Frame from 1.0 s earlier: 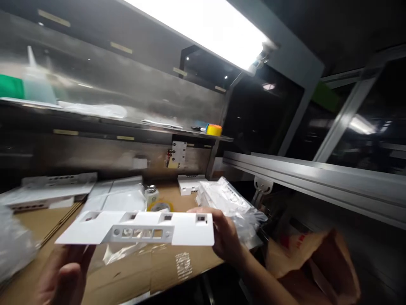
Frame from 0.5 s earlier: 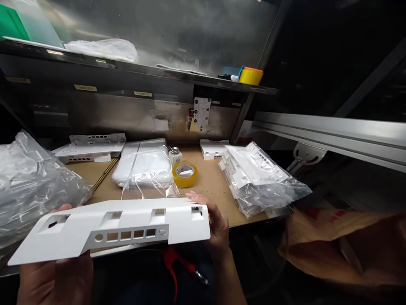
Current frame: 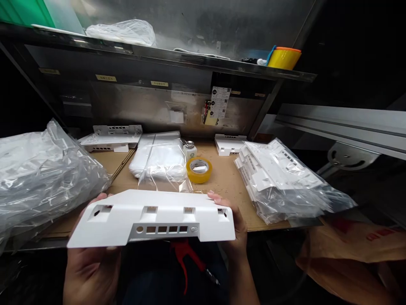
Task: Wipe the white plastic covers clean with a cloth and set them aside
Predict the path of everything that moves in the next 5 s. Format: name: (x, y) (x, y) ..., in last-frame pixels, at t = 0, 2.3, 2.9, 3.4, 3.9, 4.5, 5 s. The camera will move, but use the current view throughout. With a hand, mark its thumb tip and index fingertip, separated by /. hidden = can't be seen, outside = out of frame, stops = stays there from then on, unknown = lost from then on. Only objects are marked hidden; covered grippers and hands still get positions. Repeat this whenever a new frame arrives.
white plastic router cover: (155, 219) (117, 235) (117, 233) (118, 227) (122, 224) (143, 224) (158, 230)
small white cloth: hidden (153, 213) (144, 228) (110, 268) (92, 295) (221, 208) (222, 205)
left hand: (119, 231)/(98, 203) (78, 273)/(59, 281) (87, 258)/(69, 266) (96, 253)/(92, 224) (101, 248)/(107, 217) (29, 262)/(95, 227) (119, 235)/(124, 219)
right hand: (212, 217)/(217, 204) (161, 215)/(156, 211) (153, 231)/(146, 225) (124, 268)/(114, 266) (112, 288)/(100, 287) (226, 200)/(223, 199) (223, 199)/(218, 200)

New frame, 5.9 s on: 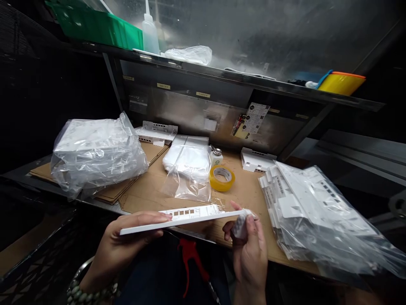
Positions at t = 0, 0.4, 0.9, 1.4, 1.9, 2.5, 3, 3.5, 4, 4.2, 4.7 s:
white plastic router cover: (181, 218) (169, 202) (171, 201) (160, 198) (162, 198) (169, 205) (175, 204) stops
small white cloth: (242, 223) (229, 155) (220, 152) (220, 149) (222, 144) (173, 210) (176, 213) (202, 193) (213, 186) (212, 186) (244, 180)
left hand: (162, 229)/(164, 222) (160, 218)/(163, 208) (161, 217)/(167, 205) (155, 212)/(158, 201) (156, 215)/(159, 205) (163, 222)/(172, 214) (166, 224)/(174, 218) (168, 220)/(176, 215) (167, 224)/(178, 218) (168, 222)/(178, 217) (168, 215)/(165, 209)
right hand: (250, 215)/(239, 210) (227, 153)/(228, 153) (215, 153)/(219, 151) (218, 149)/(220, 149) (220, 144)/(220, 144) (181, 212)/(175, 209) (184, 214)/(180, 209) (206, 198)/(203, 195) (215, 190)/(211, 189) (215, 188)/(212, 187) (245, 183)/(245, 181)

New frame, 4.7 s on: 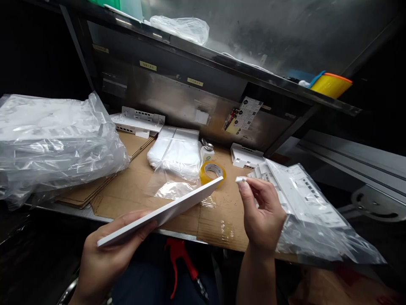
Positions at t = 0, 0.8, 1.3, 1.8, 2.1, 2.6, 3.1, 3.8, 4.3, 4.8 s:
white plastic router cover: (164, 212) (166, 210) (163, 208) (163, 209) (170, 205) (177, 214) (181, 215) (171, 199) (171, 201) (146, 208)
small white cloth: (242, 180) (193, 197) (182, 203) (196, 191) (139, 244) (267, 194) (218, 210) (135, 259) (148, 252) (218, 211)
left hand: (154, 223)/(151, 216) (155, 226)/(160, 220) (155, 226)/(164, 220) (155, 228)/(164, 221) (154, 229)/(168, 220) (163, 230)/(164, 224) (159, 229)/(151, 203) (158, 203)/(152, 180) (148, 203)/(146, 181) (106, 198)/(124, 182)
right hand: (243, 185)/(243, 182) (195, 200)/(191, 198) (183, 211)/(177, 208) (199, 196)/(195, 195) (153, 243)/(144, 242) (268, 182)/(270, 184) (218, 214)/(215, 205) (155, 256)/(147, 252) (167, 245)/(161, 239) (219, 215)/(215, 211)

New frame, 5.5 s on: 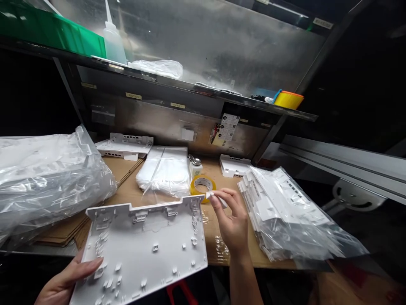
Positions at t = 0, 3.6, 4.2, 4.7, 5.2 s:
white plastic router cover: (145, 250) (181, 280) (229, 245) (228, 251) (182, 286)
clear plastic bag: (162, 193) (162, 193) (170, 193) (172, 196) (185, 195)
left hand: (99, 260)/(97, 224) (133, 240)/(136, 232) (158, 209)/(157, 217) (166, 202)/(162, 196) (186, 215)/(178, 207)
right hand: (213, 197)/(210, 192) (227, 261)/(207, 259) (268, 259)/(248, 248) (265, 258)/(249, 250) (225, 259)/(209, 251)

